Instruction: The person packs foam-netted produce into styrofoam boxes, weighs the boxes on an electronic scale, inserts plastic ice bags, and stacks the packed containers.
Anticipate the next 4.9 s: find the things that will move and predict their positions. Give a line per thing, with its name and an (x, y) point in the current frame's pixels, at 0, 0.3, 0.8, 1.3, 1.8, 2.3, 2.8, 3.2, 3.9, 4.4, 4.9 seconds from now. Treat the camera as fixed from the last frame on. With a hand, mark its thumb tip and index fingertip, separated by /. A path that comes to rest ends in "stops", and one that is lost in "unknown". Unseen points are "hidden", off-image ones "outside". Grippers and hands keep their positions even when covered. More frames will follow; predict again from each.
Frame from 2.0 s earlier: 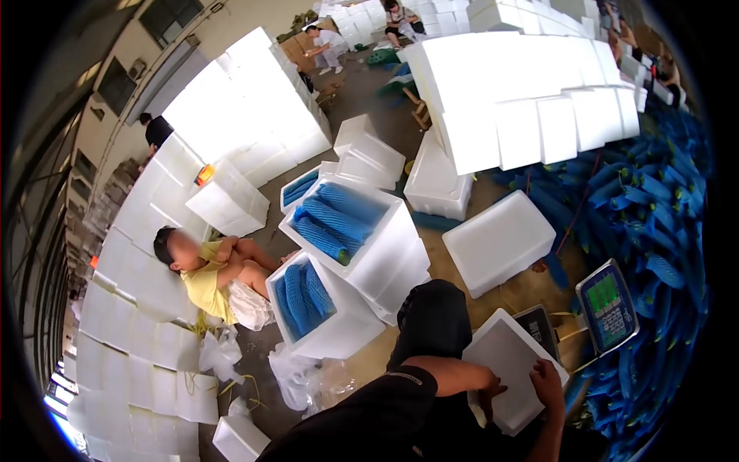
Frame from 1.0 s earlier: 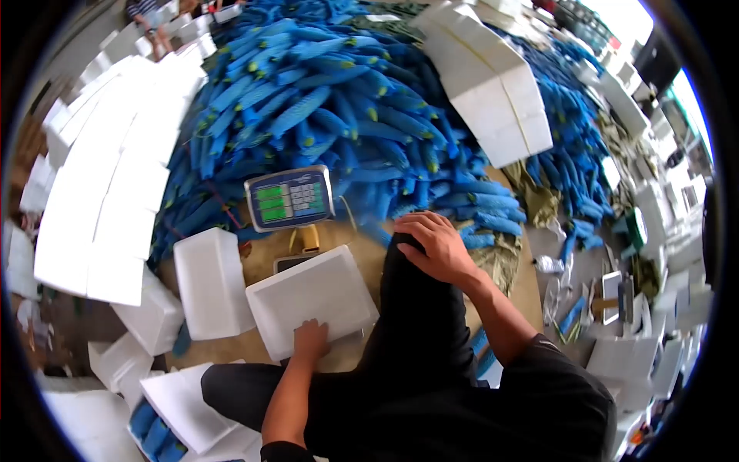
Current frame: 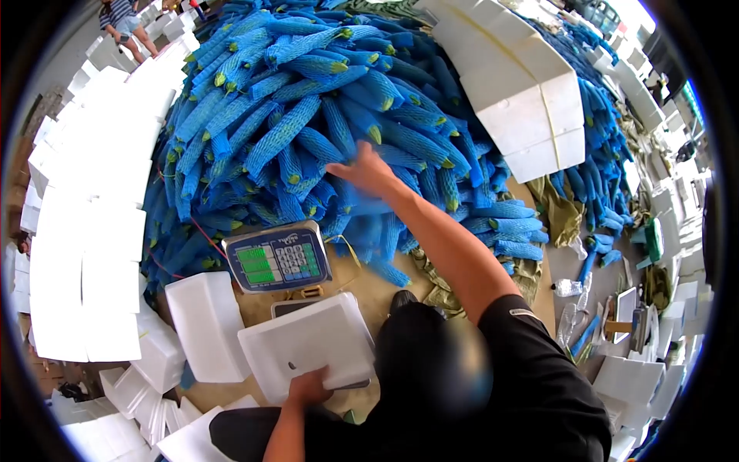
pair of blue-netted gourds: (339, 129) (328, 128) (382, 184) (292, 370) (296, 342) stops
blue-netted gourd: (283, 133) (283, 133) (283, 133) (283, 133) (283, 133) (283, 133) (283, 133) (288, 137) (215, 208) (201, 336) (177, 365)
blue-netted gourd: hidden hidden hidden hidden hidden hidden hidden hidden (218, 166) (288, 148) (244, 233)
left hand: (331, 392)/(326, 369) (330, 390)/(326, 368) (333, 390)/(326, 367) (341, 390)/(323, 348) (339, 386)/(327, 363) (338, 390)/(327, 359) (338, 388)/(328, 354) (337, 386)/(329, 353) (296, 354)/(289, 319) (186, 339)/(201, 323) (148, 366)/(162, 346)
right hand: (328, 172)/(364, 145) (317, 163)/(355, 135) (424, 237)/(412, 225) (330, 376)/(337, 356) (331, 345)/(317, 323) (311, 369)/(308, 361) (283, 156)/(307, 137) (274, 129)/(293, 114) (209, 236)/(220, 215) (287, 180)/(298, 151) (269, 270)/(269, 236)

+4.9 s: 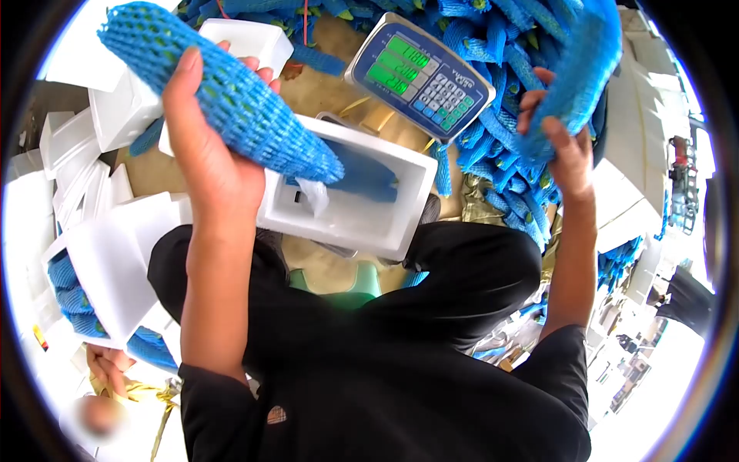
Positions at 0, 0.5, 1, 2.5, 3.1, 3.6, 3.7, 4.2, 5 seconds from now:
blue-netted gourd: (225, 95) (206, 121) (297, 114) (349, 204) (349, 204) hidden hidden hidden hidden
blue-netted gourd: (575, 79) (316, 204) (309, 250) hidden hidden hidden hidden hidden hidden
blue-netted gourd: hidden hidden hidden (544, 82) (534, 92) (342, 168) (340, 167) stops
left hand: (184, 57)/(225, 47) (162, 107)/(208, 75) (297, 126)/(322, 113) (338, 241)/(350, 187) (339, 238)/(351, 185) (337, 238)/(347, 191) (337, 237)/(347, 192) (337, 236)/(347, 191) (338, 241)/(355, 192)
right hand: (547, 118)/(528, 81) (329, 224)/(331, 199) (376, 161)/(334, 140) (530, 97)/(540, 82) (532, 130)/(541, 127) (374, 192)/(379, 167) (357, 186)/(360, 161) (356, 182)/(355, 162) (344, 184)/(347, 164)

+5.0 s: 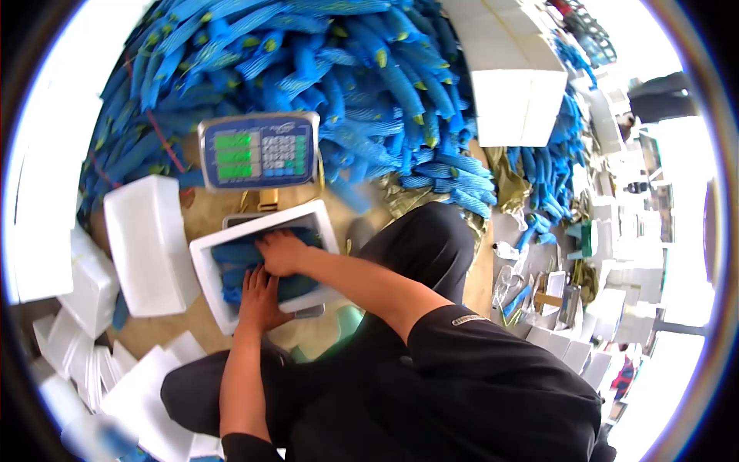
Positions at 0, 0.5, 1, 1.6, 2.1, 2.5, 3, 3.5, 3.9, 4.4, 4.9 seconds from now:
blue-netted gourd: (358, 143) (355, 138) (350, 169) (252, 254) (257, 250) (261, 251) (261, 251) (261, 251) hidden hidden hidden
blue-netted gourd: (402, 90) (402, 90) (402, 90) (402, 90) (402, 90) (402, 90) (396, 81) (403, 124) (298, 248) (269, 290) (271, 286)
left hand: (291, 311)/(276, 267) (289, 312)/(277, 266) (289, 311)/(275, 266) (290, 311)/(273, 270) (289, 312)/(275, 269) (293, 316)/(284, 274) (341, 306)/(331, 270) (340, 316)/(332, 281) (339, 348)/(331, 319) (276, 330)/(249, 284) (270, 319)/(253, 275)
right hand: (269, 265)/(263, 247) (361, 157)/(365, 138) (371, 196)/(368, 167) (278, 268)/(267, 250) (270, 264)/(266, 236) (272, 297)/(264, 272) (396, 106)/(416, 92) (422, 165)/(416, 151) (344, 258)/(332, 221) (297, 295)/(283, 268) (289, 297)/(288, 266)

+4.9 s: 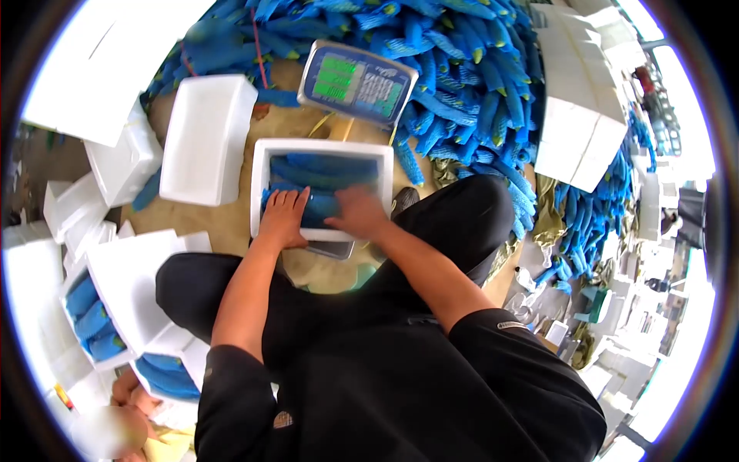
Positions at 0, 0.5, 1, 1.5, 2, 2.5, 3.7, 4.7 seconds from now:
blue-netted gourd: hidden hidden hidden hidden hidden (487, 116) (307, 170) (320, 178)
left hand: (303, 236)/(307, 187) (310, 238)/(312, 205) (309, 238)/(315, 198) (319, 239)/(326, 193) (336, 239)/(348, 200) (333, 237)/(346, 198) (316, 221)/(307, 183) (320, 193)/(306, 167)
right hand: (329, 222)/(339, 195) (335, 239)/(336, 204) (375, 224)/(376, 220) (365, 223)/(367, 217) (487, 131)/(513, 128) (472, 142)/(508, 133) (328, 207)/(322, 180) (324, 211)/(335, 181)

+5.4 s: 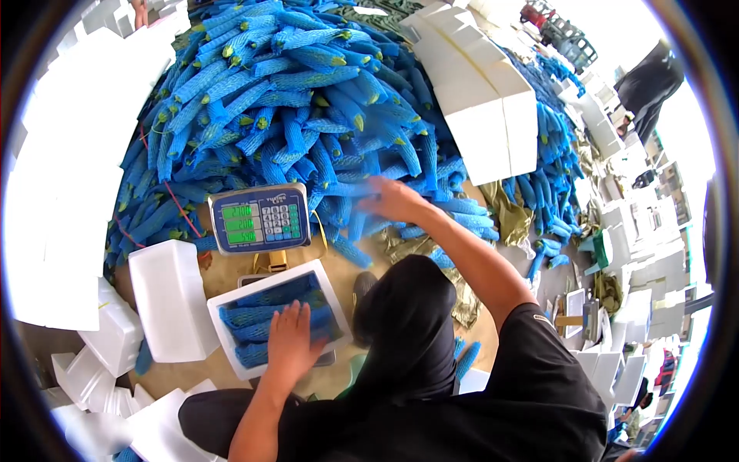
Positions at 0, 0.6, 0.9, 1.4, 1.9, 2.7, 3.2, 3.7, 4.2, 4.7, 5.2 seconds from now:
blue-netted gourd: (314, 79) (314, 79) (312, 88) (359, 102) (292, 253) (263, 302) stops
left hand: (322, 339)/(305, 306) (320, 334)/(302, 304) (318, 333)/(300, 304) (327, 348)/(310, 315) (331, 364)/(317, 337) (287, 346)/(264, 328) (265, 340)/(236, 317) (262, 328)/(236, 305) (263, 320)/(236, 302) (262, 325)/(236, 309) (188, 339)/(171, 327)
right hand: (360, 205)/(369, 179) (336, 91)/(337, 70) (328, 99)/(333, 80) (355, 136)/(354, 135) (319, 287)/(314, 254) (286, 304)/(281, 285) (298, 306)/(293, 285) (290, 313)/(289, 283) (281, 317)/(280, 284) (302, 316)/(295, 294) (321, 335)/(310, 312)

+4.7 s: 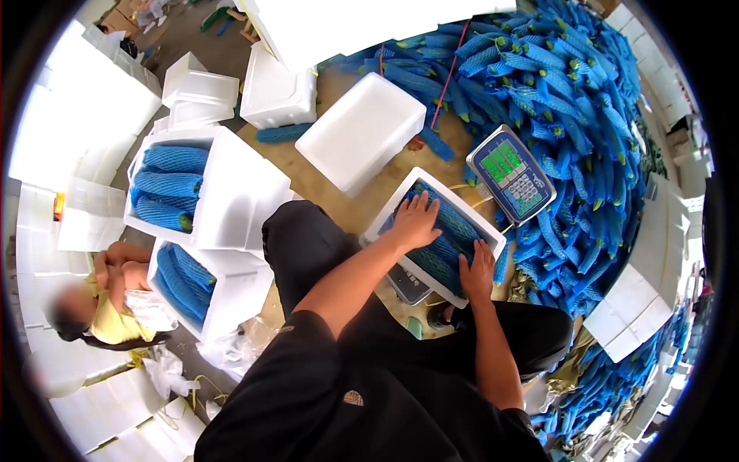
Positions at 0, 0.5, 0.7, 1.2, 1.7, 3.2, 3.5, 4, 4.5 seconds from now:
white styrofoam box: (433, 237) (433, 237) (433, 237) (433, 237) (433, 237) (433, 237) (436, 233) (389, 179) (349, 164)
white styrofoam box: (360, 133) (360, 133) (362, 132) (362, 122) (546, 119) hidden hidden hidden hidden
left hand: (440, 228)/(436, 198) (372, 167)/(363, 145) (355, 190)/(345, 168) (353, 166)/(344, 158) (490, 233)/(518, 219) (388, 221)/(388, 205) (388, 218)/(396, 199) (344, 141)/(335, 156) (297, 133)/(294, 146)
right hand: (461, 256)/(476, 239) (493, 281)/(503, 261) (517, 308)/(528, 286) (484, 272)/(489, 244) (563, 296)/(589, 250) (542, 282)/(545, 277) (486, 261)/(474, 263) (428, 197)/(435, 208) (393, 169)/(404, 165)

